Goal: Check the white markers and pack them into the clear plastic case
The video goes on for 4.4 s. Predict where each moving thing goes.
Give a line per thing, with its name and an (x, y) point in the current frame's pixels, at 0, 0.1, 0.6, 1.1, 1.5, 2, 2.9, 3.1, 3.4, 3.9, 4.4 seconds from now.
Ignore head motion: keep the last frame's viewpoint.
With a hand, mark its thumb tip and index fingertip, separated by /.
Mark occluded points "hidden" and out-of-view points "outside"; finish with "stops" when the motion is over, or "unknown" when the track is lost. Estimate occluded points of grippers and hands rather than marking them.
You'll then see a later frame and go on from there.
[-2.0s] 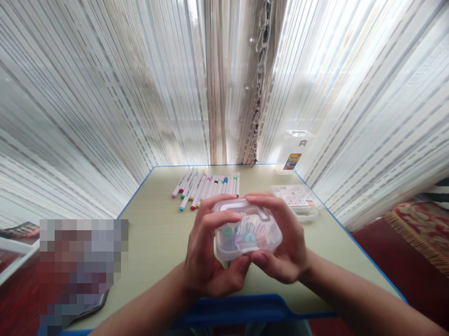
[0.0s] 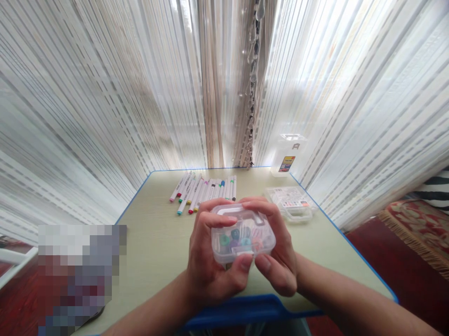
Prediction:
clear plastic case with markers: (242, 235) (242, 236) (242, 235) (243, 234) (243, 235) (243, 238) (242, 244) (242, 245) (241, 249) (241, 244) (238, 254)
left hand: (247, 254)/(237, 225) (248, 252)/(237, 226) (243, 259)/(238, 223) (239, 259)/(237, 220) (235, 263)/(237, 218) (234, 260)/(236, 220) (231, 257)/(238, 221) (231, 257)/(238, 220) (228, 255)/(243, 233) (238, 263)/(244, 236) (231, 254)/(241, 232)
right hand: (255, 266)/(246, 207) (252, 266)/(246, 207) (248, 260)/(249, 207) (242, 265)/(248, 201) (246, 265)/(247, 201) (262, 259)/(244, 208) (261, 254)/(245, 220) (261, 253)/(245, 219) (259, 248)/(244, 235) stops

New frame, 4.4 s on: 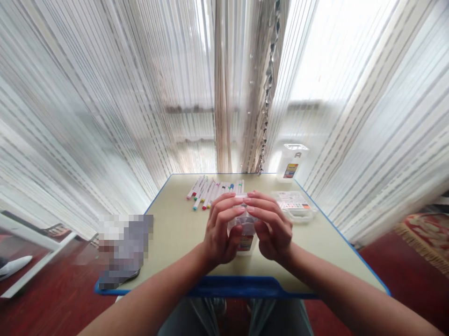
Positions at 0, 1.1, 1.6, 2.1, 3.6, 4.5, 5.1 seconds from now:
clear plastic case with markers: (243, 227) (246, 221) (239, 188) (240, 198) (243, 194) (245, 190) (240, 188)
left hand: (238, 229)/(246, 212) (249, 239)/(246, 219) (234, 193)/(239, 187) (230, 197)/(239, 190) (242, 207)/(240, 194) (241, 201)/(239, 193) (238, 200)/(240, 194)
right hand: (259, 223)/(249, 211) (249, 242)/(242, 215) (245, 200)/(236, 188) (251, 204)/(239, 196) (250, 208)/(243, 189) (246, 212)/(243, 194) (250, 203)/(245, 188)

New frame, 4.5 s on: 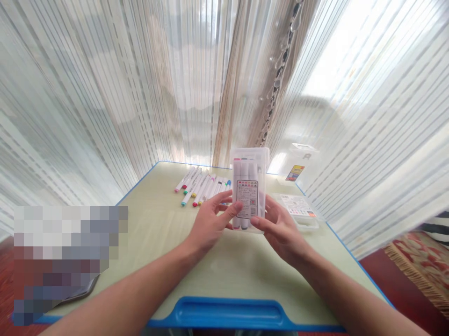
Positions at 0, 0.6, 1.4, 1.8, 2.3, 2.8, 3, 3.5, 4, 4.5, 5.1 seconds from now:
clear plastic case with markers: (249, 189) (244, 187) (242, 187) (246, 193) (240, 193) (238, 192) (243, 193) (240, 207) (258, 223) (252, 191) (272, 169)
left hand: (244, 203)/(240, 192) (242, 201)/(241, 194) (243, 206)/(232, 199) (247, 210)/(234, 200) (241, 204)/(239, 200) (245, 213)/(227, 202) (249, 219)/(231, 202) (248, 229)/(241, 204) (244, 225)/(239, 203) (247, 214)/(237, 182) (267, 187)/(254, 165)
right hand: (251, 218)/(246, 195) (256, 208)/(248, 187) (250, 214)/(250, 191) (243, 226)/(246, 197) (253, 217)/(239, 196) (237, 233)/(242, 200) (240, 230)/(243, 206) (245, 231)/(245, 202) (246, 239)/(243, 208) (254, 224)/(240, 200) (277, 188)/(267, 171)

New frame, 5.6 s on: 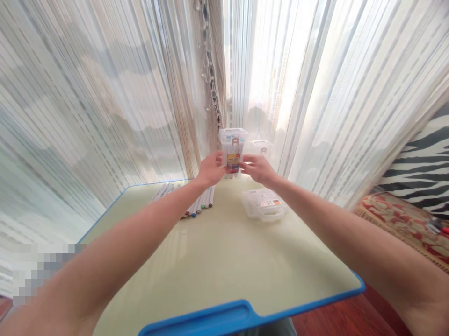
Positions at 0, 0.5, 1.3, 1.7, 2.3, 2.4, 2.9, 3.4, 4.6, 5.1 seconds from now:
left hand: (235, 169)/(229, 156) (238, 176)/(230, 165) (237, 174)/(231, 163) (240, 175)/(230, 164) (203, 178)/(202, 175) (196, 180)/(195, 178) (215, 206)/(217, 212) (221, 213)/(221, 220) (216, 209)/(219, 212) (248, 170)/(248, 163)

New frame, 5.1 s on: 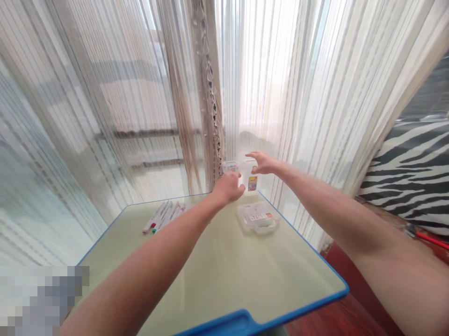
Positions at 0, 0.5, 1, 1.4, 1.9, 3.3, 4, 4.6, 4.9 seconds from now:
empty clear plastic case: (251, 175) (256, 171) (208, 214) (199, 234) (205, 243) (201, 259) (205, 260) (206, 257) (202, 251)
left hand: (241, 187)/(242, 181) (241, 188)/(240, 177) (224, 230)/(214, 198) (205, 224)/(206, 209) (213, 231)/(209, 208) (212, 242)/(217, 227) (216, 251)/(217, 228) (218, 256)/(219, 230) (209, 248)/(215, 225)
right hand: (252, 174)/(244, 157) (256, 175)/(251, 156) (206, 211)/(204, 190) (205, 212)/(201, 197) (209, 223)/(206, 212) (209, 219)/(204, 210) (213, 211)/(208, 210) (223, 199)/(217, 216) (231, 188)/(218, 203)

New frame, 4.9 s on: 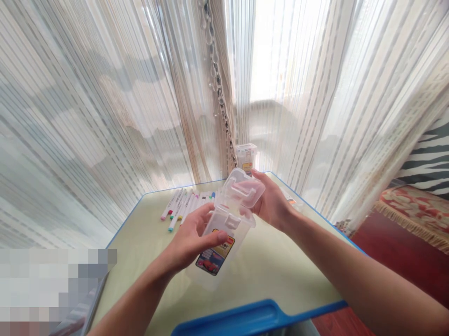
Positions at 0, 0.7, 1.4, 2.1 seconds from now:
empty clear plastic case: (221, 238) (213, 228) (217, 192) (213, 232)
left hand: (231, 236)/(234, 211) (197, 210)/(214, 196) (202, 206)/(205, 202) (188, 209)/(205, 205)
right hand: (250, 170)/(236, 188) (230, 200)/(228, 208) (239, 186)/(234, 194) (225, 253)/(242, 250)

